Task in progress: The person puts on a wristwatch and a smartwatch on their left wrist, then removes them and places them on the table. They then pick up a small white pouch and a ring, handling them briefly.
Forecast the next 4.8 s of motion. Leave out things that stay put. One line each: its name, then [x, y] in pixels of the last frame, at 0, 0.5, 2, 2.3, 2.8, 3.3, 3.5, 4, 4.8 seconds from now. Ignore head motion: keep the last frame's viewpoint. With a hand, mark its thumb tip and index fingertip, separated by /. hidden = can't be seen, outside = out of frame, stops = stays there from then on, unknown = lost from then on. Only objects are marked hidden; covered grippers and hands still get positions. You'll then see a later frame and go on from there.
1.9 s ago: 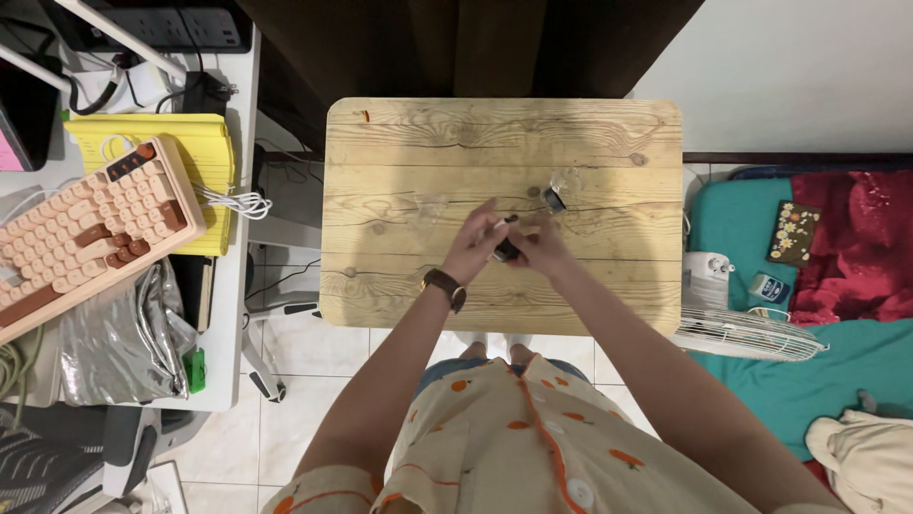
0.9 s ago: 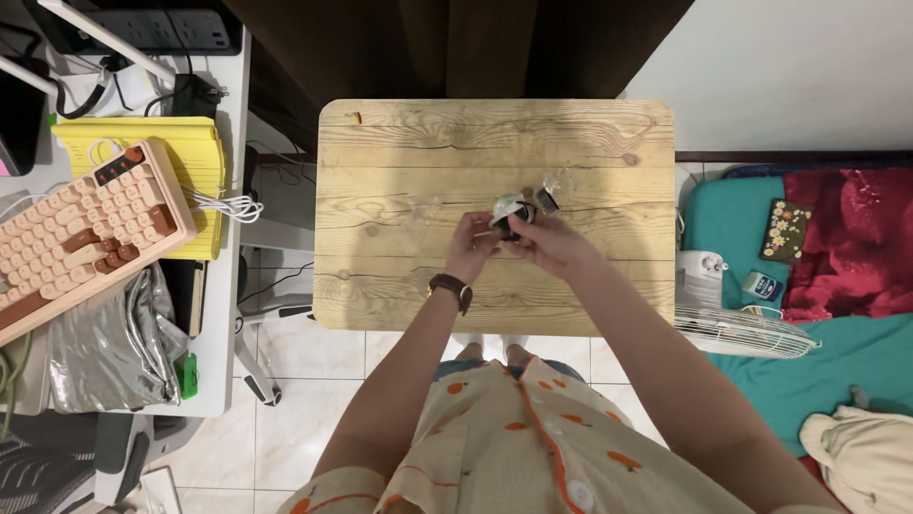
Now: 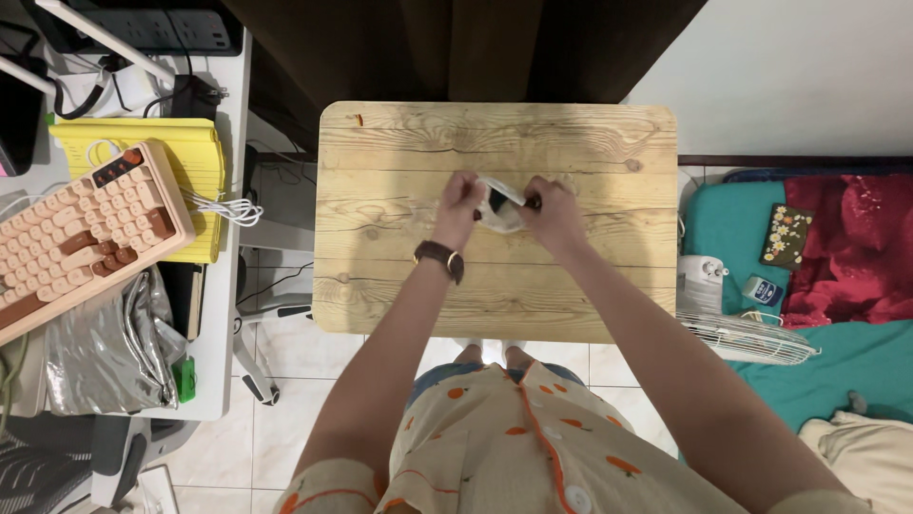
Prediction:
small white zip pouch: [501, 206] [507, 217] [466, 234] stops
wristwatch with brown strap: [439, 258] [446, 254] [475, 241] [478, 239] [473, 235] [461, 239] [472, 257] stops
left hand: [482, 184]/[479, 185] [497, 208]/[489, 202] [551, 178]/[544, 168] [552, 182]/[550, 168] [531, 152]/[526, 140] [543, 165]/[540, 152] [545, 181]/[541, 173] [556, 208]/[558, 204] [543, 191]/[548, 194]
right hand: [516, 204]/[529, 195] [528, 225]/[533, 210] [501, 274]/[522, 261] [509, 277]/[528, 266] [497, 251]/[506, 236] [499, 247]/[509, 228] [495, 259]/[485, 240] [506, 262]/[502, 248] [491, 269]/[504, 232]

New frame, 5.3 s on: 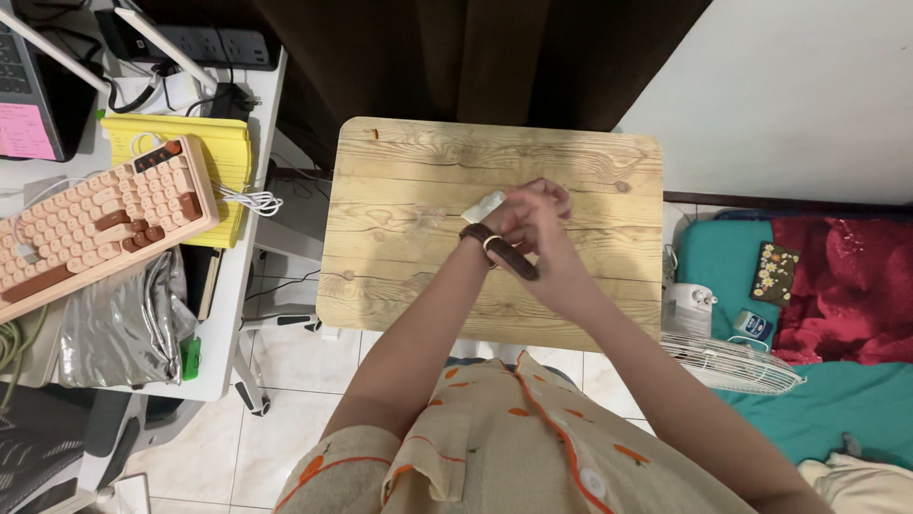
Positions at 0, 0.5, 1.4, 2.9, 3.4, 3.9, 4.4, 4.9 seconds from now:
small white zip pouch: [484, 207] [484, 207] [484, 207] [484, 207] [484, 207] [510, 206] [521, 192] [527, 181]
wristwatch with brown strap: [492, 244] [489, 251] [537, 228] [572, 210] [536, 230] [529, 237] [525, 244] hidden
left hand: [561, 201]/[563, 197] [539, 168]/[557, 176] [498, 220]/[475, 228] [565, 236]/[569, 212] [537, 232]/[521, 215] [510, 224]/[504, 215] [521, 220]/[525, 213] [521, 223]/[525, 215]
right hand: [493, 256]/[508, 198] [518, 256]/[534, 178] [606, 215]/[609, 211] [607, 166]/[613, 165] [551, 241]/[548, 239] [546, 250]/[538, 256] [521, 226]/[515, 223] [511, 217]/[509, 206]

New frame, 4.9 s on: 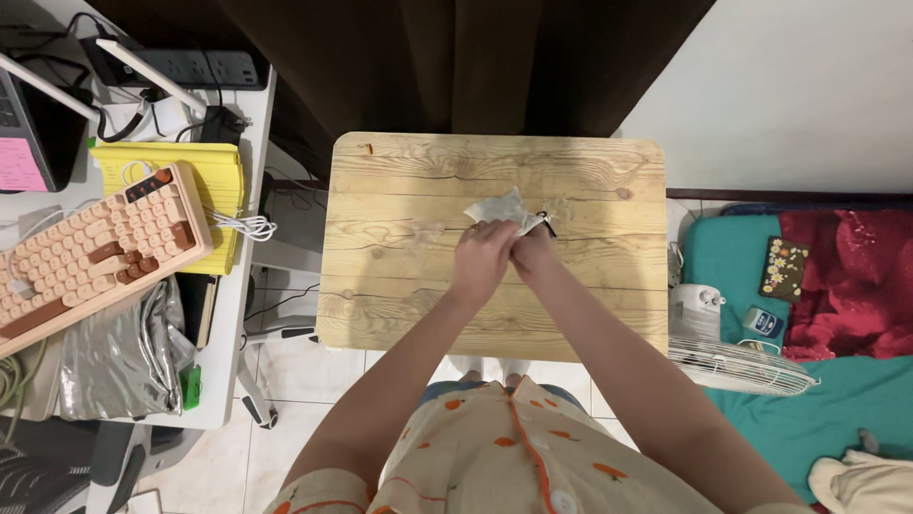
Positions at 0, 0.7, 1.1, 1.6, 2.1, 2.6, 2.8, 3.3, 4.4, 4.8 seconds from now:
small white zip pouch: [504, 211] [500, 233] [511, 251] [498, 260] stops
gold ring: hidden hidden [459, 220] [501, 207] [548, 244] [535, 269] [536, 271] [547, 268] [544, 250] [539, 253]
left hand: [510, 238]/[514, 230] [512, 259]/[507, 247] [494, 244]/[498, 232] [538, 236]/[558, 205] [561, 275]/[617, 269] [517, 292]/[514, 295] [515, 294]/[515, 295] [524, 317]/[560, 336] [503, 194]/[596, 199] [487, 188]/[582, 182]
right hand: [503, 227]/[501, 216] [504, 264]/[509, 255] [569, 249]/[568, 234] [567, 214]/[560, 203] [564, 252]/[549, 236] [540, 293]/[526, 271] [538, 288]/[529, 272] [552, 278]/[541, 266] [544, 264]/[543, 243] [539, 267]/[541, 251]

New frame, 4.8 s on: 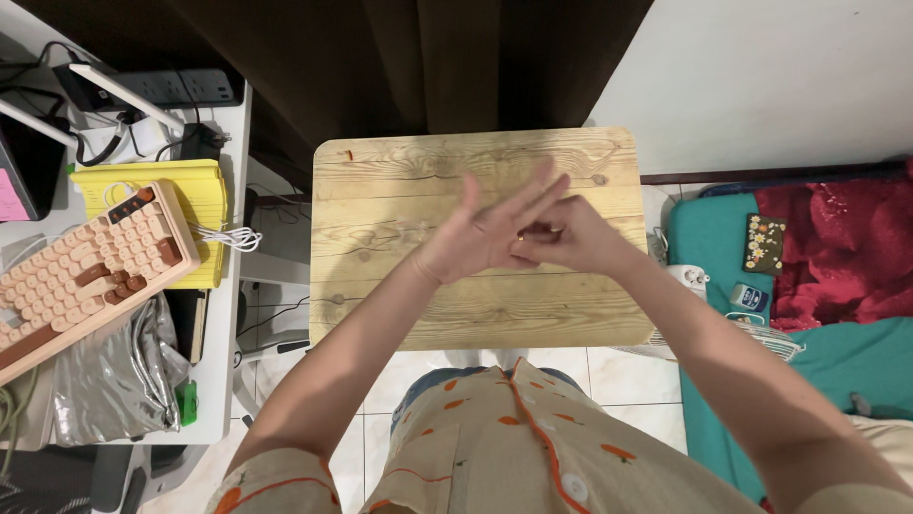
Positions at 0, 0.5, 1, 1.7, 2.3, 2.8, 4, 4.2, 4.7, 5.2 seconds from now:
gold ring: [519, 237] hidden hidden [514, 262] hidden hidden [525, 261] [528, 260] [527, 256] hidden
left hand: [458, 173]/[552, 162] [561, 340]/[597, 273] [503, 285]/[501, 277] [491, 302]/[523, 306] [497, 294]/[503, 287] [493, 308]/[532, 329] [512, 229]/[567, 249] [503, 211]/[556, 245] [466, 183]/[546, 234] [473, 188]/[561, 209]
right hand: [521, 251]/[522, 236] [539, 276]/[511, 257] [528, 262]/[512, 250] [522, 263]/[518, 254] [523, 256]/[519, 251] [525, 262]/[511, 253] [533, 268]/[543, 247] [532, 271]/[541, 248] [532, 267]/[530, 243] [517, 247]/[506, 237]

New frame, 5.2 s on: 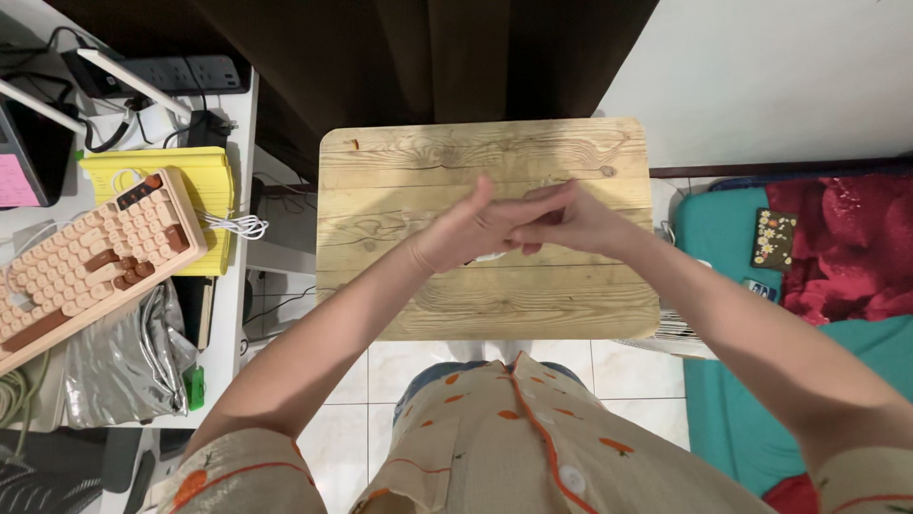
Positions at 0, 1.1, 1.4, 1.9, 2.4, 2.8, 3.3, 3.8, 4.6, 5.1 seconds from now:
gold ring: hidden [521, 234] [520, 240] [516, 242] [513, 243] [512, 246] [532, 212] [520, 205] [524, 204] [532, 186]
small clear plastic bag: [419, 220] [419, 220] [419, 220] [419, 220] [419, 220] [419, 220] [408, 219] [402, 219] [422, 210] [497, 191]
left hand: [475, 175]/[565, 199] [429, 154]/[535, 151] [426, 158]/[536, 159] [426, 163]/[532, 165] [421, 166]/[526, 168] [425, 169]/[526, 173] [400, 187]/[482, 198] [411, 221]/[401, 201] [428, 208]/[418, 207] [502, 186]/[506, 182]
right hand: [520, 237]/[509, 227] [524, 249]/[517, 228] [525, 253]/[518, 231] [522, 257]/[507, 238] [518, 257]/[503, 237] [520, 260]/[501, 238] [533, 224]/[526, 211] [520, 212]/[513, 205] [523, 211]/[517, 203] [528, 195]/[521, 182]

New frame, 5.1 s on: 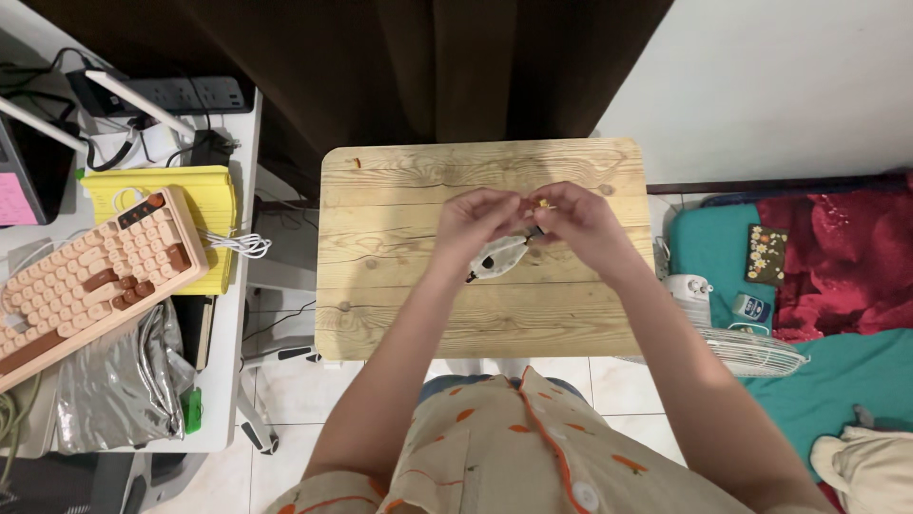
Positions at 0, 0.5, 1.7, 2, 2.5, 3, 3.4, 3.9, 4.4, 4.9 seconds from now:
gold ring: [542, 203] [549, 206] hidden hidden hidden [551, 215] [550, 234] [549, 227] [541, 229] [537, 242]
small clear plastic bag: [512, 208] [526, 207] [535, 212] [559, 199] [550, 214] [551, 207] [550, 230] [552, 225] [544, 227] [549, 236]
left hand: [511, 202]/[515, 198] [526, 215]/[520, 188] [530, 211]/[512, 188] [547, 205]/[532, 179] [534, 217]/[530, 219] [543, 219]/[539, 204] [548, 234]/[540, 234] [547, 241]/[534, 221] [546, 245]/[528, 218] [548, 258]/[537, 229]
right hand: [538, 211]/[531, 199] [546, 214]/[538, 201] [531, 252]/[549, 184] [547, 213]/[543, 192] [566, 215]/[562, 206] [568, 224]/[552, 207] [561, 243]/[553, 223] [564, 237]/[563, 216] [561, 231]/[563, 213] [553, 246]/[572, 223]

